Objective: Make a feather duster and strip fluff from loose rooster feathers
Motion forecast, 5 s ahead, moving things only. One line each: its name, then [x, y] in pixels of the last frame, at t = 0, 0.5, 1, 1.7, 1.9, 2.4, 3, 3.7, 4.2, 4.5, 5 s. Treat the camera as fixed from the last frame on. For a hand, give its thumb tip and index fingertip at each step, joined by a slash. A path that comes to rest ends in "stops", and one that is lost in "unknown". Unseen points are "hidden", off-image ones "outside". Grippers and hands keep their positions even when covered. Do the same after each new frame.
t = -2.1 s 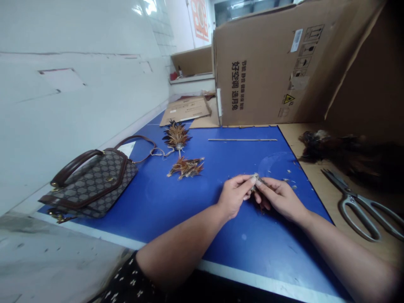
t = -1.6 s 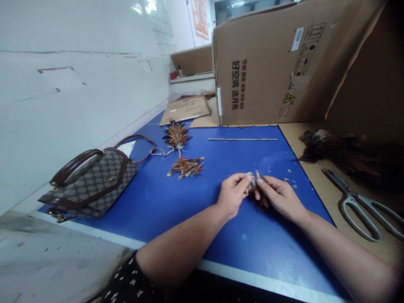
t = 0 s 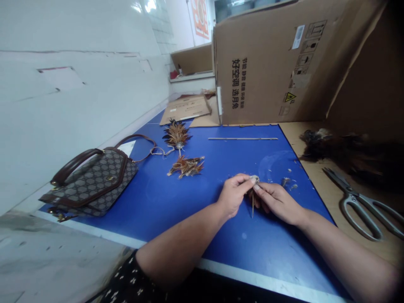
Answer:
small bunch of brown rooster feathers: [254, 187] [253, 189] [248, 181] [254, 190] [254, 189] [252, 188] [256, 194] [255, 189] [252, 189] [245, 185] [226, 170]
tuft of loose dark feathers: hidden hidden hidden [258, 206] [258, 206] [258, 206] [258, 206] [263, 197] [266, 191] [267, 187] [247, 190]
left hand: [257, 180]/[257, 184] [259, 183]/[261, 185] [253, 176]/[254, 182] [261, 184]/[259, 195] [262, 186]/[260, 194] [258, 181]/[257, 190] [263, 188]/[264, 192] [260, 186]/[264, 193] [256, 181]/[258, 188] [247, 172]/[247, 180] [223, 158]/[227, 162]
right hand: [255, 187]/[258, 204] [254, 192]/[257, 208] [257, 188]/[254, 175] [262, 185]/[260, 184] [260, 185]/[256, 178] [261, 186]/[253, 176] [263, 184]/[261, 187] [263, 184]/[257, 182] [262, 185]/[253, 177] [258, 186]/[254, 170] [256, 185]/[252, 184]

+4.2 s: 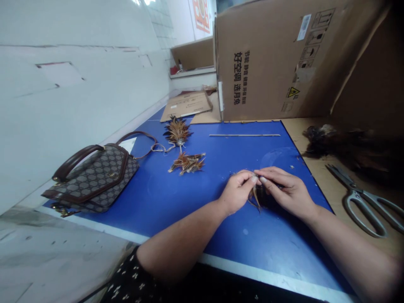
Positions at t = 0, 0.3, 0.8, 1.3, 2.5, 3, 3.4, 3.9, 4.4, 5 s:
small bunch of brown rooster feathers: [254, 185] [247, 181] [227, 166] [227, 163] [247, 176] [251, 179] [251, 181] [255, 181] [241, 172] [247, 175]
tuft of loose dark feathers: [268, 187] [270, 184] [249, 187] [249, 181] [265, 168] [257, 170] [255, 170] [255, 170] [255, 169] [260, 168]
left hand: [258, 177]/[260, 185] [249, 168]/[249, 176] [224, 154]/[228, 159] [229, 156]/[232, 160] [250, 169]/[254, 168] [256, 174]/[258, 179] [257, 175]/[258, 179] [263, 180]/[260, 189] [245, 165]/[245, 167] [251, 169]/[251, 171]
right hand: [264, 181]/[255, 173] [260, 183]/[256, 166] [258, 181]/[254, 181] [255, 182]/[255, 185] [268, 168]/[268, 172] [264, 175]/[257, 170] [263, 177]/[260, 178] [262, 178]/[259, 180] [259, 180]/[254, 173] [266, 170]/[268, 166]

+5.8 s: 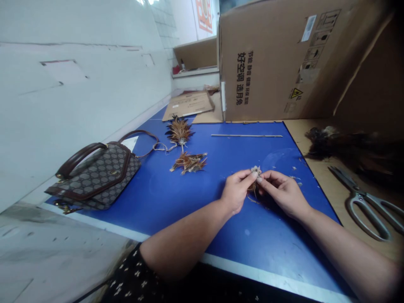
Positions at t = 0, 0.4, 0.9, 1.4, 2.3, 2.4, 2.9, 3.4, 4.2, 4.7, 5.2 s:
left hand: [259, 174]/[261, 174] [260, 174]/[259, 178] [261, 176]/[260, 180] [263, 177]/[262, 182] [257, 172]/[257, 173] [258, 173]/[258, 174] [261, 176]/[261, 178] [265, 179]/[263, 189] [255, 170]/[254, 173] [255, 170]/[257, 174] [261, 179]/[261, 184]
right hand: [259, 180]/[259, 183] [266, 177]/[262, 168] [267, 180]/[260, 168] [266, 180]/[257, 171] [263, 177]/[263, 179] [261, 179]/[260, 181] [260, 181]/[262, 181] [267, 179]/[262, 177] [293, 177]/[288, 177] [273, 181]/[267, 179] [269, 182]/[267, 179]

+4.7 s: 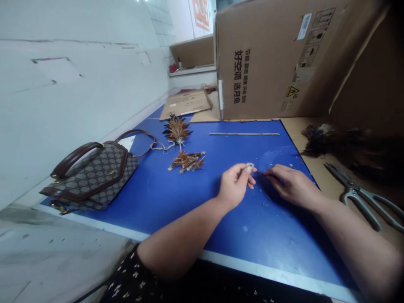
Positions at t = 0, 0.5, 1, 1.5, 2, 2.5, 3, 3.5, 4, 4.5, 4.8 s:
small bunch of brown rooster feathers: [249, 171] [255, 179] [255, 178] [252, 174] [260, 184] [242, 163] [232, 158] [245, 168] stops
left hand: [252, 168]/[254, 171] [258, 176]/[259, 182] [261, 175]/[259, 182] [258, 171]/[257, 178] [265, 183]/[262, 191] [246, 160]/[249, 167] [233, 155]/[237, 160] [246, 166]/[251, 170] [251, 170]/[253, 178] [248, 165]/[250, 171] [248, 168]/[252, 170]
right hand: [270, 178]/[264, 177] [267, 179]/[264, 176] [268, 176]/[260, 171] [266, 180]/[256, 167] [266, 182]/[258, 179] [264, 174]/[258, 172] [246, 190]/[239, 184] [259, 175]/[261, 169] [260, 179]/[260, 168] [259, 177]/[258, 176] [261, 177]/[261, 178]

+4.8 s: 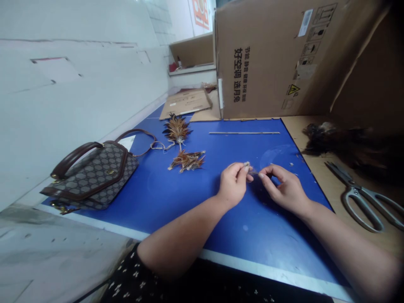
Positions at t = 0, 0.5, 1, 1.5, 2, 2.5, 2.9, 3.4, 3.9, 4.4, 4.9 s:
small bunch of brown rooster feathers: [246, 168] [255, 177] [253, 175] [259, 182] [256, 177] [252, 174] [217, 151] [219, 153] [225, 157] [228, 157] [231, 159]
left hand: [248, 167]/[252, 169] [260, 175]/[259, 182] [259, 171]/[255, 180] [264, 180]/[258, 190] [259, 173]/[258, 183] [256, 170]/[254, 178] [220, 144]/[222, 149] [221, 147]/[225, 152] [226, 151]/[229, 156] [230, 153]/[233, 157] [232, 155]/[234, 159]
right hand: [261, 176]/[261, 177] [263, 176]/[262, 177] [263, 176]/[256, 166] [264, 176]/[260, 181] [265, 176]/[254, 167] [263, 179]/[253, 166] [253, 250]/[232, 220] [255, 200]/[243, 179] [321, 257]/[335, 217] [254, 177]/[266, 163] [273, 165]/[282, 154]

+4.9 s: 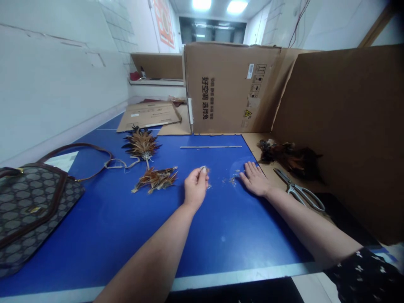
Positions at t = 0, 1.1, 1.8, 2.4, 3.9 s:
small bunch of brown rooster feathers: [205, 173] [162, 159] [193, 167] [219, 185] hidden
large bundle of reddish-brown rooster feathers: [278, 151] [278, 151] [278, 151] [278, 151] [225, 170]
left hand: [206, 169]/[208, 173] [164, 154]/[169, 157] [194, 164]/[196, 165] [222, 178]/[223, 186] unknown
right hand: [240, 174]/[245, 164] [179, 209]/[178, 188] [217, 221]/[207, 199] [227, 182]/[220, 170] [233, 172]/[229, 173]

